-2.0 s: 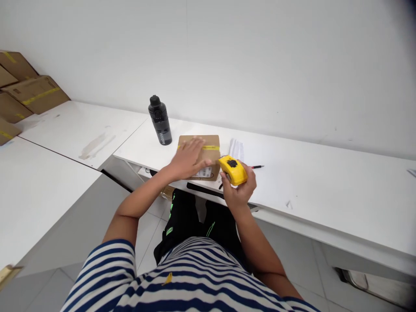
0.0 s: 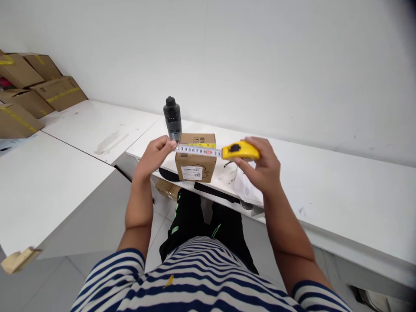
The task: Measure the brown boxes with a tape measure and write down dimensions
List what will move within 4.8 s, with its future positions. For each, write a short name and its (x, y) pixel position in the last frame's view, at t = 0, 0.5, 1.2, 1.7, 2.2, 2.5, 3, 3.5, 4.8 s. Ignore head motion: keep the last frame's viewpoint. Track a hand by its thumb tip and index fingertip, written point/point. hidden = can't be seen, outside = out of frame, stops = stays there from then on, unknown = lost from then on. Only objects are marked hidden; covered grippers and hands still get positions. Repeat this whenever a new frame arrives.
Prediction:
yellow tape measure: (240, 152) (238, 206) (242, 201) (246, 203) (245, 203) (245, 202) (246, 203) (246, 202) (225, 181)
red and black pen: (266, 167) (266, 167) (289, 187) (284, 184) (283, 184) (283, 184) (283, 185) (283, 185) (249, 171)
left hand: (178, 143)/(168, 153) (241, 215)/(246, 211) (248, 213)/(245, 197) (251, 214)/(246, 197) (249, 214)/(247, 196) (250, 213)/(246, 196) (249, 215)/(246, 196) (249, 213)/(246, 195) (220, 189)/(216, 165)
right hand: (233, 160)/(240, 139) (244, 214)/(244, 199) (268, 173)/(259, 179) (255, 178)/(260, 190) (256, 179)/(261, 190) (256, 178)/(260, 190) (257, 179)/(260, 190) (258, 177)/(262, 189) (217, 192)/(223, 172)

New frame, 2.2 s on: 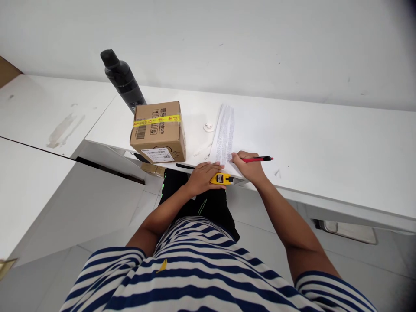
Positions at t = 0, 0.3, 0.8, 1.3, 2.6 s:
yellow tape measure: (221, 179) (221, 179) (222, 180) (221, 179) (182, 170)
red and black pen: (254, 159) (254, 158) (255, 159) (254, 159) (205, 156)
left hand: (225, 190)/(223, 171) (225, 190)/(222, 172) (225, 191)/(222, 172) (224, 189)/(222, 171) (174, 184)/(173, 151)
right hand: (230, 154)/(235, 165) (230, 153)/(234, 165) (230, 154)/(234, 165) (231, 152)/(236, 164) (178, 183)/(179, 159)

